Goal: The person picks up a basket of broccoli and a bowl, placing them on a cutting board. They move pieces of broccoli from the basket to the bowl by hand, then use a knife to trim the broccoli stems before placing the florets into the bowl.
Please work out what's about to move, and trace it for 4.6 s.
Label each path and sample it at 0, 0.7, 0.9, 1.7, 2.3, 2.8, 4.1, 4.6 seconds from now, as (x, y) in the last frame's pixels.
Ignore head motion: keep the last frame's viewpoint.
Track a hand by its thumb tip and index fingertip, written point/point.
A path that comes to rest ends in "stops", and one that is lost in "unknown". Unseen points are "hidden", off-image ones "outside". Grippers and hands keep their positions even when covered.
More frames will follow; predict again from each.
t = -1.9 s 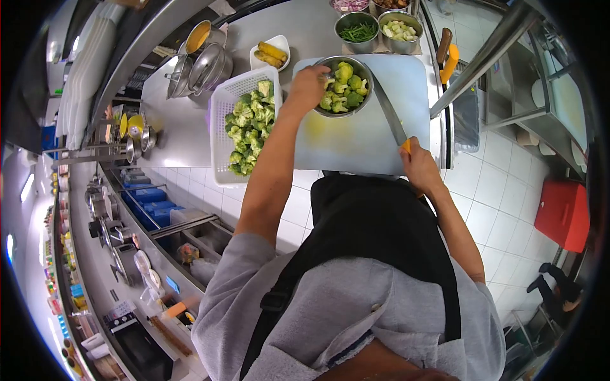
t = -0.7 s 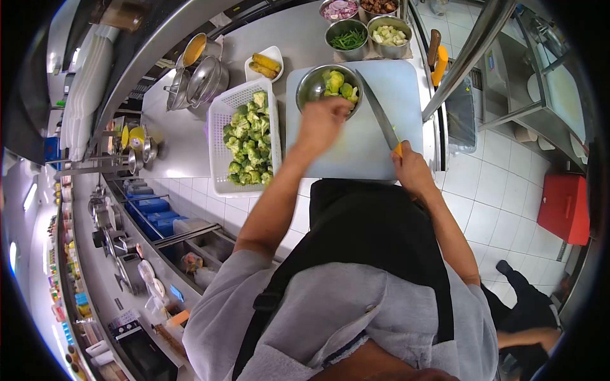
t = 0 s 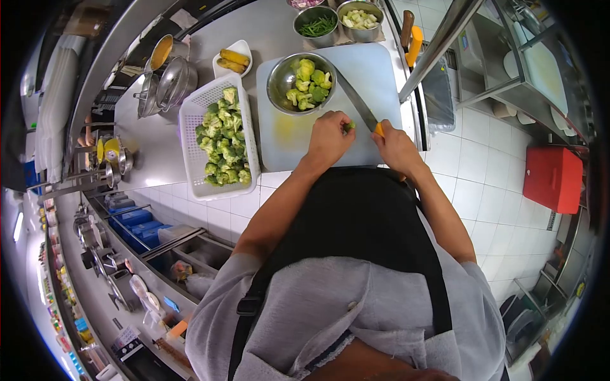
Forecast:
small broccoli floret: hidden hidden hidden hidden hidden hidden (349, 126) (335, 113)
left hand: (352, 128)/(347, 122) (355, 122)/(350, 118) (355, 122)/(350, 118) (290, 94)/(292, 85) (353, 129)/(346, 122) (356, 128)/(345, 124) (352, 129)/(348, 123) (341, 116)/(335, 108)

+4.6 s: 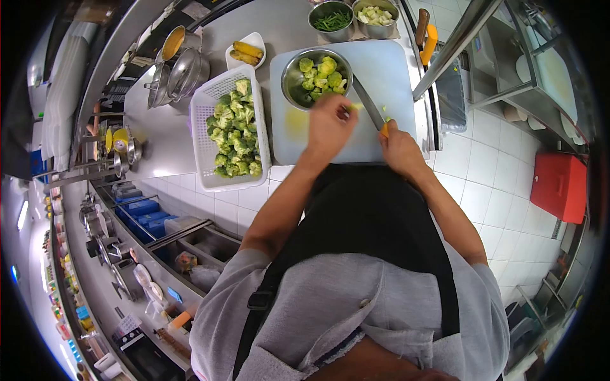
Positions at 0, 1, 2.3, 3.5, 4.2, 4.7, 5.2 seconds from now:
long knife with orange handle: (373, 110) (373, 109) (370, 108) (384, 120) (368, 106) (360, 103) (361, 104)
small broccoli floret: (350, 108) (312, 93) hidden hidden hidden hidden hidden
pale broccoli floret: (243, 87) (243, 87) (243, 87) (243, 87) (243, 87) (240, 85) (220, 104)
left hand: (356, 111)/(349, 103) (315, 99)/(307, 94) (334, 77)/(321, 65) (379, 102)/(373, 99) (239, 136)/(232, 131) (240, 85)/(234, 85) (213, 110)/(212, 98)
right hand: (381, 135)/(391, 131) (382, 135)/(391, 129) (378, 132)/(388, 128) (380, 128)/(387, 122) (375, 124)/(382, 128) (365, 119)/(372, 123) (364, 120)/(372, 122)

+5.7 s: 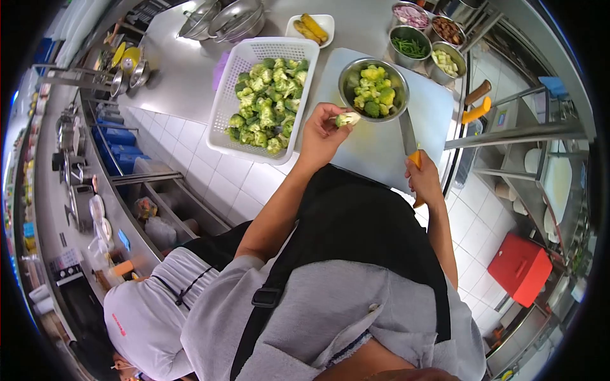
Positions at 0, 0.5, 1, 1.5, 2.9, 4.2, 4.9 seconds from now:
long knife with orange handle: (409, 139) (418, 143) (387, 151) (378, 150) (371, 149) (362, 131) (356, 128)
pale broccoli floret: (346, 119) (364, 134) (359, 141) (357, 142) (344, 131) hidden hidden
left hand: (349, 126)/(342, 113) (368, 138)/(367, 127) (364, 146)/(360, 135) (364, 147)/(358, 132) (338, 127)/(346, 124) (258, 51)/(256, 54) (276, 57)/(262, 60)
right hand: (408, 160)/(410, 162) (424, 171)/(425, 174) (404, 181)/(407, 178) (393, 177)/(399, 171) (402, 188)/(398, 168) (388, 168)/(387, 155) (376, 167)/(376, 146)

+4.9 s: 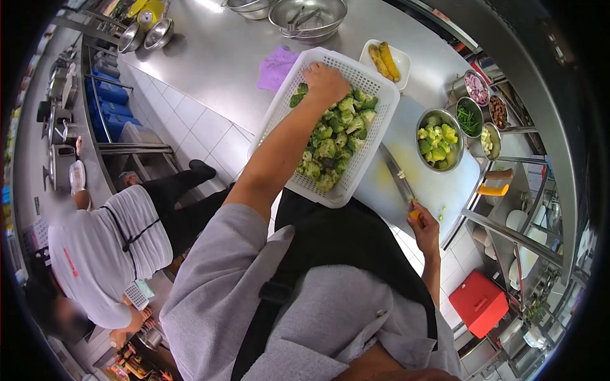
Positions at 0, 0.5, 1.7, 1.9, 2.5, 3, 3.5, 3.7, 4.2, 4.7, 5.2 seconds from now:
long knife with orange handle: (400, 181) (403, 184) (411, 184) (414, 185) (410, 198) (411, 196) (409, 190) (407, 190) (408, 188) (407, 187) (416, 188)
pair of broccoli florets: hidden (351, 90) (389, 178) (386, 176) (389, 181) (391, 188) (359, 134) (319, 78) hidden hidden hidden
large broccoli floret: hidden hidden hidden hidden hidden hidden hidden hidden hidden (353, 115) (399, 175)
left hand: (346, 81)/(327, 76) (345, 78)/(351, 76) (391, 163)/(401, 165) (386, 161)/(396, 164) (393, 163)/(395, 165) (395, 172)/(398, 174) (359, 109)/(367, 113) (322, 57)/(326, 64) (312, 84)/(306, 82) (347, 117)/(349, 107) (394, 166)/(401, 159)
right hand: (408, 221)/(414, 203) (411, 220)/(416, 203) (417, 222)/(418, 208) (419, 224)/(420, 210) (419, 233)/(421, 218) (419, 230)/(420, 217) (415, 224)/(415, 212) (415, 223)/(415, 211) (414, 223)/(415, 212) (414, 224)/(415, 212) (421, 231)/(422, 216)

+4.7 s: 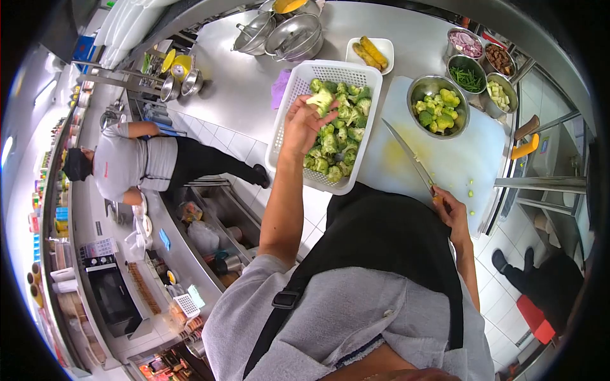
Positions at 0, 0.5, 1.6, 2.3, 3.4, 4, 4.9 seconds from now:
long knife with orange handle: (417, 164) (420, 159) (417, 165) (420, 169) (433, 168) (422, 175) (428, 178)
large broccoli floret: (322, 101) (394, 148) (403, 146) (411, 141) (412, 146) (397, 149) (399, 154)
left hand: (316, 104)/(317, 95) (374, 135)/(385, 129) (378, 132)/(386, 126) (388, 134)/(386, 126) (381, 135)/(393, 128) (372, 126)/(397, 134) (383, 145)/(395, 152)
right hand: (435, 202)/(433, 190) (438, 206)/(437, 189) (438, 209)/(438, 188) (440, 212)/(441, 192) (449, 214)/(450, 195) (447, 220)/(446, 200) (451, 221)/(450, 202)

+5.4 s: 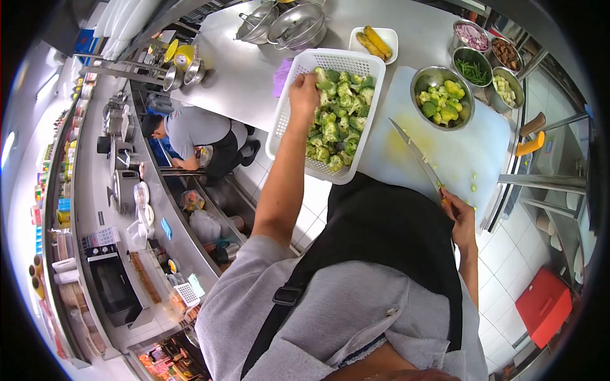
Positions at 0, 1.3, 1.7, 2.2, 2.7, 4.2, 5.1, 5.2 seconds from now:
large broccoli floret: (320, 76) hidden (330, 69) stops
green broccoli floret: hidden hidden hidden (379, 106) (399, 139) hidden hidden hidden
broccoli floret with pale stem: hidden hidden hidden hidden hidden (340, 88) (366, 97) (373, 100)
left hand: (313, 72)/(318, 75) (324, 69)/(309, 68) (306, 64)/(306, 60) (377, 117)/(369, 102) (391, 138)/(391, 129) (333, 90)/(335, 85) (356, 98)/(356, 90) (362, 103)/(363, 95)

